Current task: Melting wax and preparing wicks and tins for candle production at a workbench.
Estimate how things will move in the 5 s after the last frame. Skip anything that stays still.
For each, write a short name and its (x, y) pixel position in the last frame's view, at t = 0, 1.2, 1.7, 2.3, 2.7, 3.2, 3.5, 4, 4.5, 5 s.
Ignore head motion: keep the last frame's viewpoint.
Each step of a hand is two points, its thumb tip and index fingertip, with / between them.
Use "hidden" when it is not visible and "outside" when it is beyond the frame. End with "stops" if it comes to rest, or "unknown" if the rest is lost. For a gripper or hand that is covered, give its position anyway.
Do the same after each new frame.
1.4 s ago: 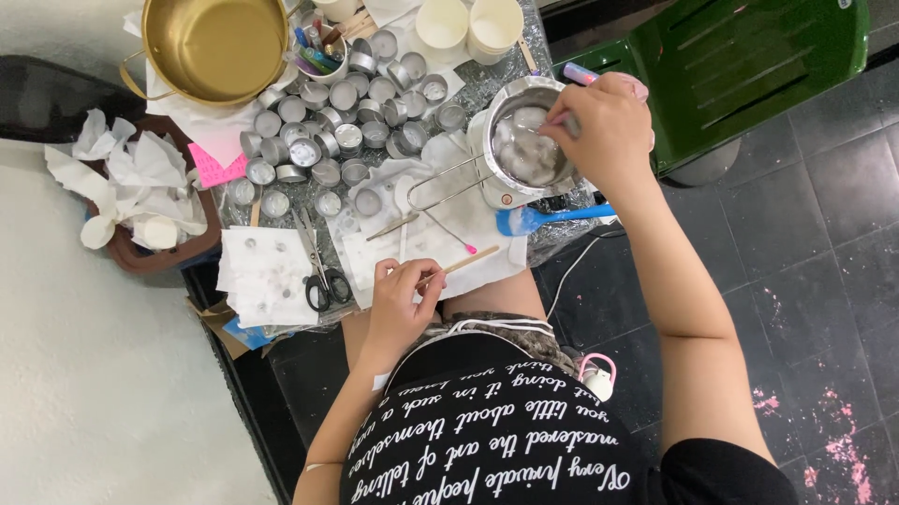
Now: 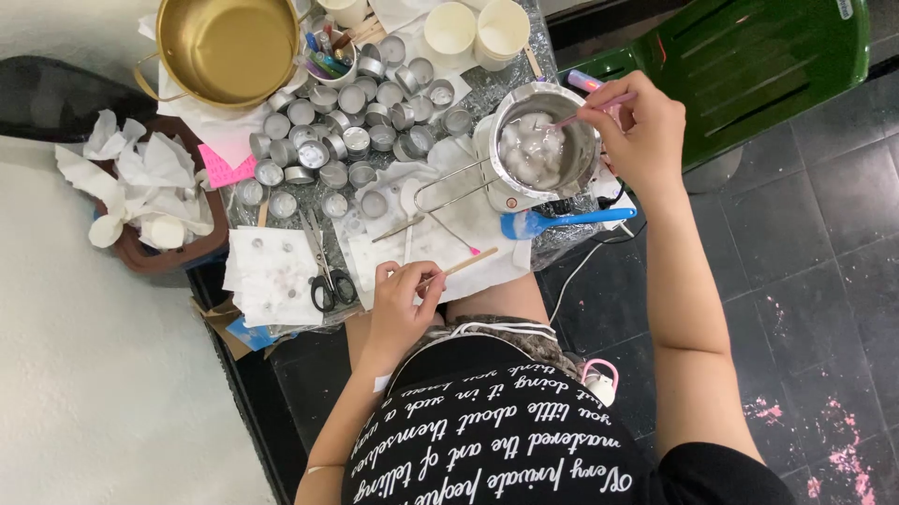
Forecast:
pink tweezers: (590, 112) (555, 135) (300, 248) (307, 240) (402, 247) (612, 145) (608, 145) (598, 150) (590, 150) (561, 165)
wooden stir stick: (461, 265) (382, 247) (250, 290) (263, 279) (273, 262) (471, 156) (510, 141) (520, 140) (500, 117) (508, 146)
left hand: (444, 279)/(437, 277) (370, 267)/(366, 266) (246, 311)/(244, 313) (258, 294)/(254, 302) (267, 288)/(261, 293) (455, 149)/(444, 146) (500, 131)/(493, 135) (501, 124)/(501, 130) (479, 111)/(479, 116) (486, 142)/(488, 148)
right hand: (583, 109)/(600, 102) (542, 127)/(561, 135) (299, 245)/(309, 238) (306, 246)/(315, 235) (400, 249)/(411, 240) (601, 147)/(613, 142) (594, 146)/(607, 136) (584, 152)/(600, 142) (579, 153)/(590, 143) (548, 178)/(555, 161)

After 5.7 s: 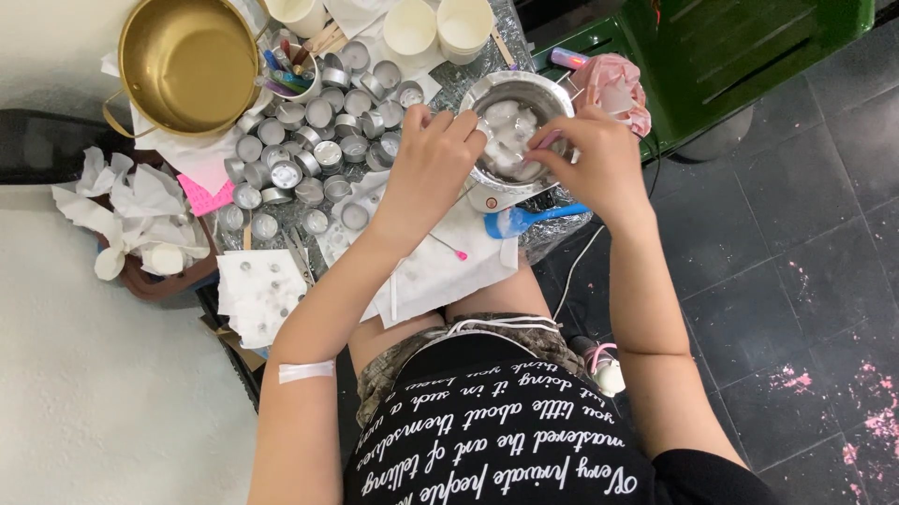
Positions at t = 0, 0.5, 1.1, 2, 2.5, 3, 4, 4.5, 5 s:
pink tweezers: (542, 146) (575, 127) (552, 120) (548, 120) (553, 110) (566, 102) (575, 102) stops
wooden stir stick: (490, 144) hidden hidden hidden hidden hidden (499, 129) (510, 119) (510, 130)
left hand: (467, 149)/(471, 151) (489, 148)/(489, 151) (480, 128)/(485, 131) (474, 127)/(479, 132) (475, 126)/(478, 131) (480, 127)/(479, 132) (491, 124)/(482, 129) (494, 112)/(491, 117) (493, 129)/(492, 132)
right hand: (529, 157)/(537, 141) (556, 133)/(566, 117) (538, 130)/(546, 117) (536, 126)/(546, 117) (540, 113)/(553, 108) (552, 100)/(567, 98) (563, 100)/(578, 98) stops

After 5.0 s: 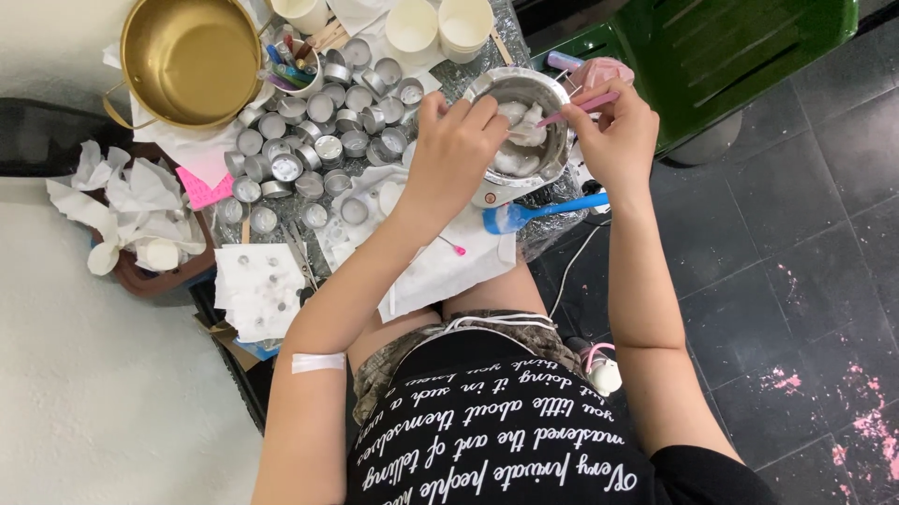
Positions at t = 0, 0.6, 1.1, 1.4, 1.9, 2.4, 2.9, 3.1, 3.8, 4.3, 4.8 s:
pink tweezers: (579, 108) (580, 111) (587, 106) (578, 109) (533, 105) (544, 103) (541, 93) (542, 91) (547, 90) (541, 89) (538, 87)
wooden stir stick: (514, 132) (503, 136) (494, 139) (488, 142) (436, 179) (433, 188) (428, 196) stops
left hand: (498, 130)/(496, 133) (499, 134)/(506, 130) (497, 132)/(502, 129) (471, 146)/(464, 143) (421, 192)/(414, 188) (413, 204)/(405, 199) (410, 210)/(402, 207) stops
right hand: (567, 107)/(581, 105) (569, 107)/(582, 105) (578, 100)/(590, 101) (567, 104)/(581, 102) (524, 116)/(532, 103) (528, 116)/(540, 103) (529, 108)/(542, 94) (526, 105)/(542, 91) (533, 99)/(552, 89) (528, 101)/(545, 91) (524, 99)/(540, 91)

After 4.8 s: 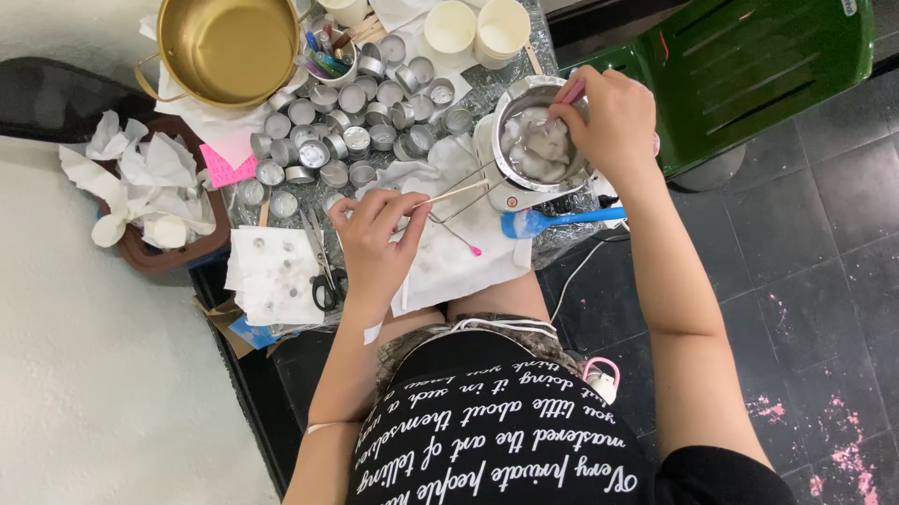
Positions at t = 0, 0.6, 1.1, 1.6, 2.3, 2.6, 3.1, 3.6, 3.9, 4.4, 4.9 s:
pink tweezers: (566, 98) (554, 104) (590, 95) (559, 105) (547, 107) (574, 97) (578, 116) (604, 112) (493, 173) (270, 249) (277, 248)
wooden stir stick: (452, 194) (449, 193) (449, 192) (449, 194) (445, 194) (444, 193) (441, 194) (426, 196) (282, 235) (230, 298) (234, 291)
lump of white wax: (538, 146) (535, 145) (535, 143) (534, 143) (532, 145) (536, 142) (528, 127) stops
small metal wick tab: hidden hidden hidden hidden hidden hidden hidden (551, 128) (425, 186) (251, 268) (261, 266)
left hand: (432, 208)/(425, 204) (428, 208)/(422, 206) (427, 206)/(420, 204) (429, 207)/(422, 205) (425, 207)/(417, 206) (423, 208)/(415, 206) (419, 209)/(412, 205) (404, 213)/(399, 208) (268, 262)/(260, 259) (222, 316)/(215, 318) (229, 304)/(225, 308)
right hand: (550, 108)/(568, 102) (544, 115)/(557, 106) (578, 101)/(594, 92) (547, 116)/(559, 108) (537, 118)/(548, 109) (558, 102)/(573, 98) (568, 118)/(579, 113) (589, 112)/(605, 109) (494, 172)/(499, 175) (267, 252)/(274, 245) (272, 252)/(279, 245)

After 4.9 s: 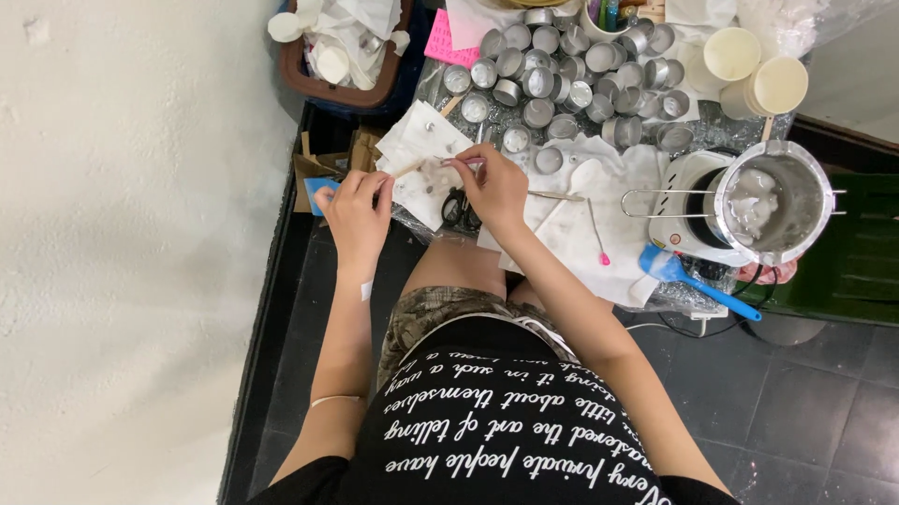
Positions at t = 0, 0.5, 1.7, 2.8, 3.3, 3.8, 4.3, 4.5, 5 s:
pink tweezers: (461, 163) (532, 244) (786, 258) (816, 257) (809, 245) (787, 224) (793, 240) (793, 246) (795, 258)
wooden stir stick: (403, 171) (423, 158) (741, 249) (738, 252) (747, 233) (750, 232) (762, 225) (759, 233) (754, 228)
lump of white wax: (751, 203) (751, 203) (729, 240) (736, 247) (730, 248) (714, 246) (719, 249) (732, 252) (723, 248)
left hand: (391, 179)/(386, 180) (406, 173)/(401, 170) (728, 248)/(723, 241) (717, 250)/(718, 242) (722, 233)/(720, 227) (727, 232)/(724, 227) (739, 221)/(743, 221) (736, 219)/(741, 223) (733, 221)/(734, 223)
right hand: (454, 163)/(464, 161) (532, 248)/(548, 243) (761, 261)/(779, 258) (794, 254)/(812, 254) (793, 237)/(813, 246) (774, 216)/(796, 221) (778, 232)/(797, 239) (780, 239)/(800, 247) (780, 255)/(801, 261)

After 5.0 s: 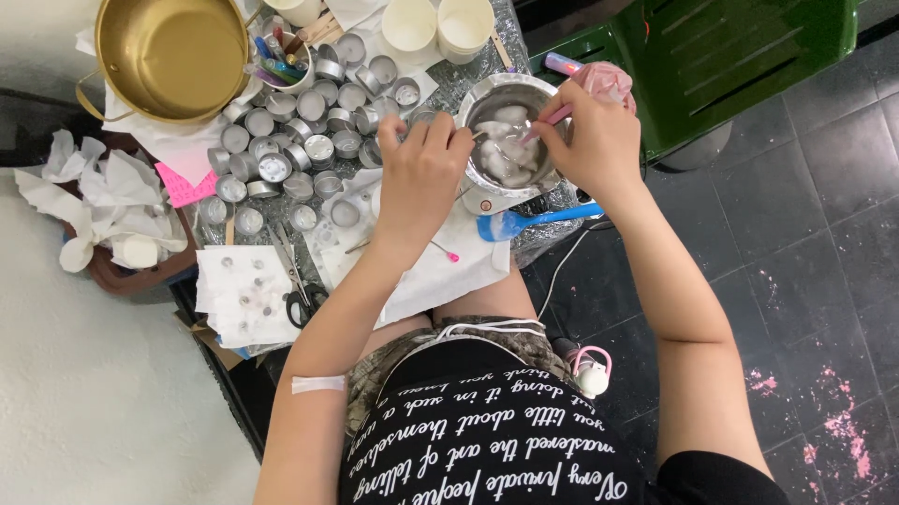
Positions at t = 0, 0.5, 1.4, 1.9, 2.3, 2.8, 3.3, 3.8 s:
pink tweezers: (548, 121) (556, 144) (539, 131) (537, 105) (557, 116) stops
wooden stir stick: (478, 136) (485, 136) (498, 136) (482, 140) (483, 131) (500, 130) hidden hidden
left hand: (459, 144)/(460, 145) (472, 127)/(475, 126) (474, 148)/(479, 144) (457, 144)/(460, 143) (459, 142)/(461, 141) (479, 134)/(482, 130) (477, 130)/(481, 129) (479, 122)/(481, 125)
right hand: (536, 127)/(553, 120) (548, 151)/(558, 134) (532, 138)/(540, 129) (524, 116)/(536, 107) (538, 122)/(554, 110) stops

